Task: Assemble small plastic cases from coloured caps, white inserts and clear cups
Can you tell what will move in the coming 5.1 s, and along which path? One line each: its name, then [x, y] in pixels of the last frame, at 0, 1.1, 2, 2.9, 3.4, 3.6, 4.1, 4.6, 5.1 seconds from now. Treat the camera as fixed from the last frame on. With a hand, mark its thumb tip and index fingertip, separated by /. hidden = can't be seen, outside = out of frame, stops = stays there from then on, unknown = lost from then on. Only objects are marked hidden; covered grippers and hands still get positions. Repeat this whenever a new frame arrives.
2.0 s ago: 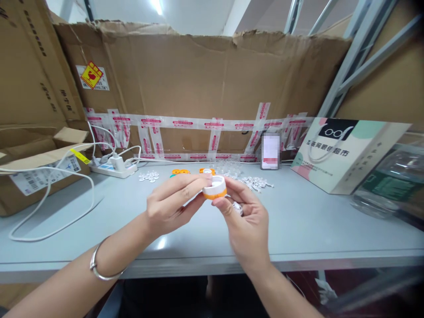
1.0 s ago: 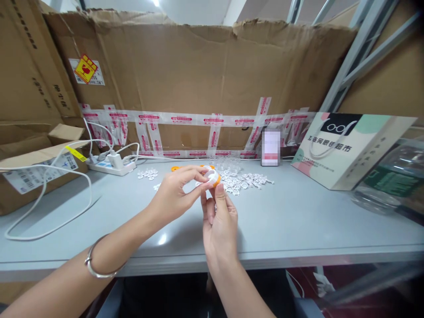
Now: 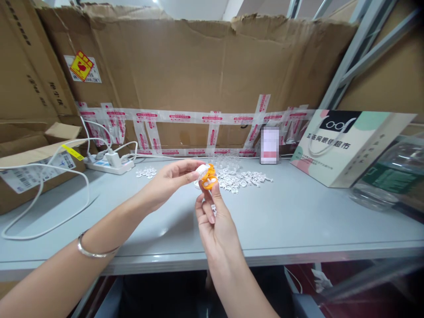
orange round cap: [209, 178] [210, 177] [210, 175] [210, 174] [210, 183] [210, 185] [214, 182] [212, 185] [207, 190]
white ring insert: [202, 171] [204, 177] [206, 176] [204, 177] [202, 184] [202, 185] [206, 183] stops
left hand: [202, 174]/[209, 167] [204, 182]/[209, 172] [206, 182]/[209, 172] [205, 184]/[204, 170] [202, 193]/[210, 176] [203, 194]/[210, 178] [208, 191]/[204, 178] [207, 195]/[207, 183] [207, 193]/[211, 185]
right hand: [219, 180]/[209, 179] [213, 183]/[209, 179] [213, 182]/[209, 179] [212, 183]/[207, 180] [210, 188]/[208, 188] stops

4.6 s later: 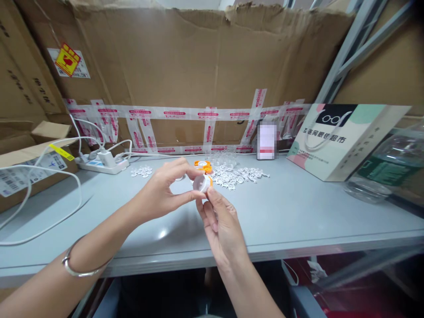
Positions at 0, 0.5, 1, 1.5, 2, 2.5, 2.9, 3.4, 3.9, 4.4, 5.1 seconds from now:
orange round cap: [209, 183] [204, 188] [202, 207] [201, 208] [199, 209] [199, 209] [199, 207] [200, 207] [199, 208] [201, 208] [197, 191]
white ring insert: [201, 185] [203, 182] [202, 202] [201, 203] [199, 204] [200, 203] [200, 203] [200, 203] [200, 203] [202, 202] [198, 187]
small white printed figure: hidden [214, 213] [242, 209] [223, 202] [205, 178] [207, 184] [201, 197] [199, 199] [199, 201] [202, 198] [198, 182]
left hand: [204, 193]/[204, 181] [205, 191]/[208, 183] [200, 210]/[206, 200] [220, 209]/[228, 199] [208, 184]/[212, 183] [204, 205]/[201, 184] [205, 211]/[201, 201] [204, 210]/[198, 204] [204, 211]/[202, 203] [204, 210]/[202, 203] [205, 196]/[198, 185]
right hand: [210, 188]/[205, 186] [211, 187]/[205, 185] [243, 190]/[230, 184] [226, 179]/[214, 176] [211, 176]/[207, 168] [207, 187]/[210, 182] [203, 196]/[196, 192] [201, 200]/[194, 200] [201, 199]/[196, 191] [231, 159]/[232, 157] [228, 160]/[230, 158]

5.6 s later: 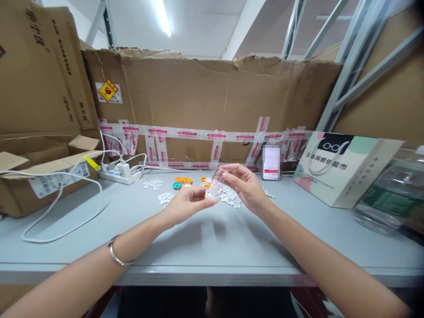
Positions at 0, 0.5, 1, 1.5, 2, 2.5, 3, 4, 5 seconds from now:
orange round cap: [211, 200] [210, 199] [209, 199] [213, 204] [210, 201] [206, 200] [211, 198] [206, 189] [209, 194]
white ring insert: [211, 196] [210, 195] [208, 194] [213, 199] [210, 197] [206, 196] [210, 193] [205, 183] [208, 190]
small white printed figure: [213, 191] [211, 189] [210, 187] [214, 191] [210, 190] [208, 190] [212, 185] [205, 175] [207, 182]
clear plastic cup: [217, 181] [212, 187] [211, 185] [214, 189] [211, 188] [208, 187] [212, 183] [205, 173] [207, 181]
left hand: [217, 201]/[220, 196] [214, 199]/[218, 197] [213, 197]/[219, 197] [213, 201]/[223, 196] [213, 199]/[217, 199] [212, 198]/[216, 199] [210, 194]/[217, 197] [207, 185]/[215, 181] [209, 191]/[214, 190]
right hand: [225, 175]/[223, 170] [217, 187]/[214, 180] [214, 202]/[210, 177] [214, 200]/[212, 181] [217, 187]/[213, 181] [212, 190]/[213, 186] [218, 180]/[211, 177] [209, 193]/[219, 169] [213, 193]/[205, 186]

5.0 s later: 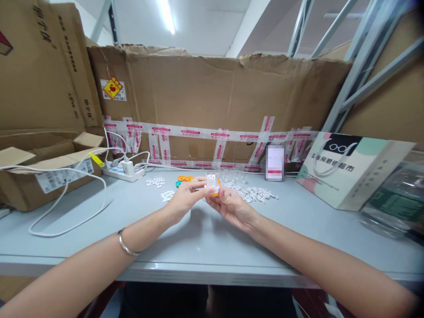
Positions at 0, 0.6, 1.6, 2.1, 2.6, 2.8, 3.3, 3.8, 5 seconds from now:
small white peg: hidden hidden hidden hidden hidden hidden [160, 184] hidden [205, 210]
left hand: [214, 189]/[219, 189] [215, 189]/[219, 188] [215, 191]/[219, 188] [214, 196]/[216, 183] [178, 161]/[180, 160] [159, 161]/[160, 162] [158, 183]/[159, 184] [199, 198]/[198, 199] [193, 185]/[190, 185]
right hand: [218, 192]/[210, 185] [218, 189]/[218, 184] [218, 190]/[217, 183] unknown

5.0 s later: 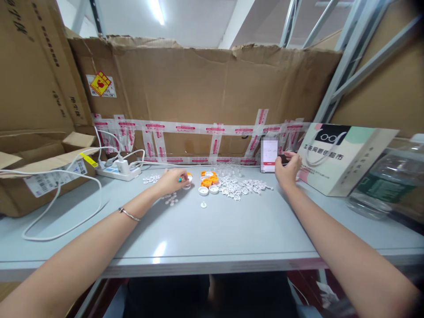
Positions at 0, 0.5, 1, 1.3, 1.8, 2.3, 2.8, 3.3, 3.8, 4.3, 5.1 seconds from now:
white round insert: [187, 179] [204, 200] stops
tiny white plastic piece: hidden hidden hidden hidden [170, 193] [146, 189] [146, 191] [147, 191] [190, 187] [202, 198] hidden
left hand: [191, 181]/[187, 181] [205, 208]/[209, 199] [189, 183]/[190, 179] [157, 193]/[158, 191] [170, 194]/[169, 195] [148, 189]/[146, 190] [144, 193]/[144, 193] [148, 192]/[145, 194] [187, 188]/[188, 190] [202, 199]/[203, 201] [193, 205]/[202, 203]
right hand: [279, 159]/[285, 153] [279, 159]/[284, 154] [243, 160]/[242, 157] [206, 202]/[204, 195] [206, 207]/[204, 198] [206, 206]/[204, 199] [206, 207]/[203, 199] [206, 208]/[204, 200] [205, 208]/[202, 200] [203, 208]/[202, 200] [203, 206]/[202, 195]

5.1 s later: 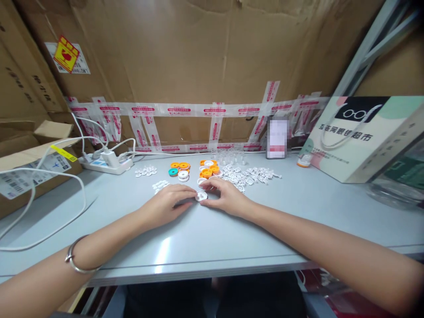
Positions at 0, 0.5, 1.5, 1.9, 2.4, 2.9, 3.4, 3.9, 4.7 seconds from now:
left hand: [190, 202]/[201, 198] [191, 205]/[200, 197] [190, 203]/[202, 197] [189, 202]/[200, 199] [189, 203]/[200, 200] [154, 180]/[156, 181] [156, 186]/[156, 185] [158, 184]/[159, 186] [161, 188]/[162, 187]
right hand: [203, 202]/[200, 189] [203, 199]/[201, 193] [201, 199]/[198, 196] [201, 200]/[197, 198] [202, 200]/[199, 201] [201, 200]/[200, 196] [202, 203]/[197, 191] stops

